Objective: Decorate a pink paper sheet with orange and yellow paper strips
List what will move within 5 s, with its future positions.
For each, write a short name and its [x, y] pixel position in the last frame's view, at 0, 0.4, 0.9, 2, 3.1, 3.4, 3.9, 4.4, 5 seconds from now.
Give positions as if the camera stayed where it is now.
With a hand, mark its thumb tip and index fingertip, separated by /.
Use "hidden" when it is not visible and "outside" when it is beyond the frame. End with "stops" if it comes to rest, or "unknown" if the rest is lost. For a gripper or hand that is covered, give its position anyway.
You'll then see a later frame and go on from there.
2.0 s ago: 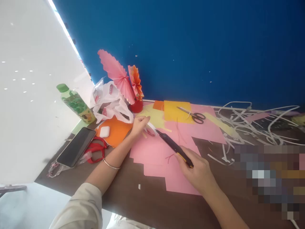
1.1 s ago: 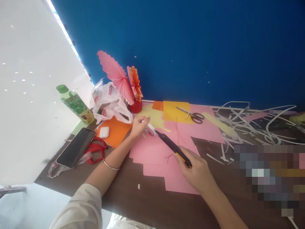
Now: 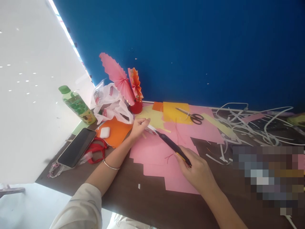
black utility knife: [173, 148] [182, 143] [182, 142] [181, 142] [198, 134] [212, 132] [225, 136] stops
white tape roll: [151, 129] [157, 129] [157, 129] [156, 129] [153, 125] [153, 124] [168, 140] [172, 154] [171, 141]
left hand: [151, 118]/[143, 127] [155, 126]/[154, 132] [158, 128]/[158, 133] [158, 128]/[158, 133] unknown
right hand: [177, 154]/[175, 147] [182, 150]/[179, 146] [182, 149]/[179, 146] [181, 149]/[179, 144] [196, 145]/[196, 137] [207, 142]/[215, 132] [174, 150]/[171, 143] [182, 148]/[180, 147] [183, 148]/[179, 143]

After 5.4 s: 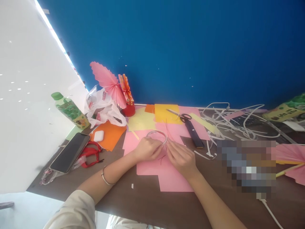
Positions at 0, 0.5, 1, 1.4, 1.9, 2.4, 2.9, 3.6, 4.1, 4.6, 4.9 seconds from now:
white tape roll: [156, 139] [156, 138] [157, 139] [161, 132] [169, 149] [161, 135] [152, 128] [141, 125] [138, 128] [133, 139] [112, 137]
white tape strip: hidden hidden hidden hidden hidden [170, 131] [169, 130] [166, 133] [175, 142] [183, 151] [191, 154]
left hand: [160, 146]/[158, 150] [161, 146]/[158, 150] [161, 145]/[159, 150] [158, 142]/[164, 142] [167, 150]/[168, 143] [163, 138]/[164, 136] [149, 137]/[152, 136] [148, 141]/[147, 133] [143, 135]/[143, 136] [136, 145]/[132, 150] [118, 145]/[117, 145]
right hand: [169, 147]/[164, 144] [168, 145]/[166, 144] [169, 146]/[165, 145] [176, 144]/[172, 141] [182, 143]/[178, 141] [177, 130]/[174, 129] [184, 130]/[181, 131] [191, 140]/[185, 142] [194, 145]/[187, 146] [207, 148]/[203, 149] [212, 153]/[204, 147]

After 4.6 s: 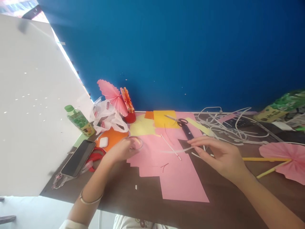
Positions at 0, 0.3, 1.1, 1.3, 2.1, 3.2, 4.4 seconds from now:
white tape roll: [135, 144] [116, 142] [117, 146] stops
white tape strip: [177, 151] [186, 154] [197, 170] [203, 166] [192, 159] [176, 134] [172, 132]
yellow paper strip: hidden hidden hidden hidden [158, 128] [158, 118] [158, 117]
left hand: [138, 149]/[135, 154] [122, 150]/[121, 149] [139, 128]/[141, 126] [140, 126]/[139, 126] [157, 125]/[157, 127] [158, 118]/[159, 115] [160, 116]/[156, 116]
right hand: [195, 147]/[193, 148] [202, 152]/[196, 148] [205, 150]/[198, 143] [200, 143]/[193, 138] [166, 134]/[165, 135] [160, 115]/[162, 114] [159, 114]/[162, 114]

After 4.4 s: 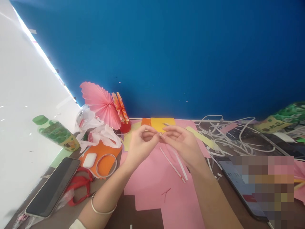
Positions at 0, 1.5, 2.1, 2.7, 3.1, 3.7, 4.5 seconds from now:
white tape strip: [179, 160] [171, 143] [174, 149] [177, 152] [178, 153] [182, 154] [176, 154]
yellow paper strip: [159, 135] [158, 132] [159, 131] [159, 130] [159, 133] [162, 133] [165, 161]
left hand: [162, 135]/[156, 134] [159, 134]/[155, 132] [159, 134]/[156, 126] [158, 135]/[162, 128] [157, 135]/[164, 134] [154, 135]/[162, 132] [159, 131]/[162, 130]
right hand: [161, 133]/[164, 130] [162, 135]/[158, 133] [163, 132]/[161, 131] [168, 131]/[167, 130] [171, 130]/[171, 130] [174, 129]/[175, 129] [168, 131]/[164, 129]

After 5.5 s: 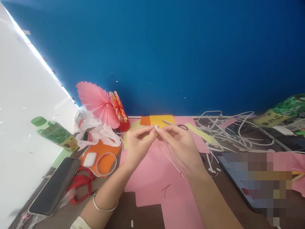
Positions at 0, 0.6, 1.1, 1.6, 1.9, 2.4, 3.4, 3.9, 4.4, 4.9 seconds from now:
white tape strip: [169, 148] [169, 147] [168, 147] [166, 138] [171, 154] [169, 148] [166, 144] [166, 143] [165, 144] [166, 148]
yellow paper strip: [159, 138] [158, 131] stops
left hand: [156, 129]/[160, 126] [156, 130]/[160, 126] [157, 130]/[160, 128] [154, 127]/[156, 128] [155, 127]/[157, 128] [155, 126]/[157, 129] [154, 125]/[155, 127] [154, 125]/[155, 126] [153, 126]/[154, 126] [153, 124]/[153, 125]
right hand: [160, 128]/[157, 132] [160, 128]/[157, 132] [159, 128]/[158, 132] [160, 131]/[159, 129] [161, 130]/[160, 128] [160, 130]/[160, 130] [159, 131]/[157, 131] [158, 131]/[159, 134] [157, 134]/[159, 133] [157, 134]/[160, 134]

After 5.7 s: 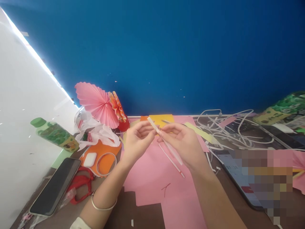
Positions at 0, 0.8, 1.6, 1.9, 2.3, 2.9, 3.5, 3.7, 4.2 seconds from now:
white tape strip: [167, 143] [173, 143] [176, 144] [178, 145] [171, 145] [165, 147] stops
yellow paper strip: [153, 125] [155, 124] [156, 128] [156, 127] [154, 126] [154, 145] [157, 134] stops
left hand: [159, 131]/[155, 123] [153, 132]/[149, 138] [150, 133]/[156, 134] [150, 133]/[160, 127] [153, 131]/[156, 120] [157, 132]/[155, 118] [156, 131]/[157, 119] [156, 132]/[157, 119] [157, 134]/[157, 119]
right hand: [159, 130]/[162, 131] [163, 127]/[165, 128] [164, 127]/[168, 127] [164, 127]/[167, 127] [161, 129]/[163, 131] [158, 130]/[157, 131] [158, 130]/[158, 134] stops

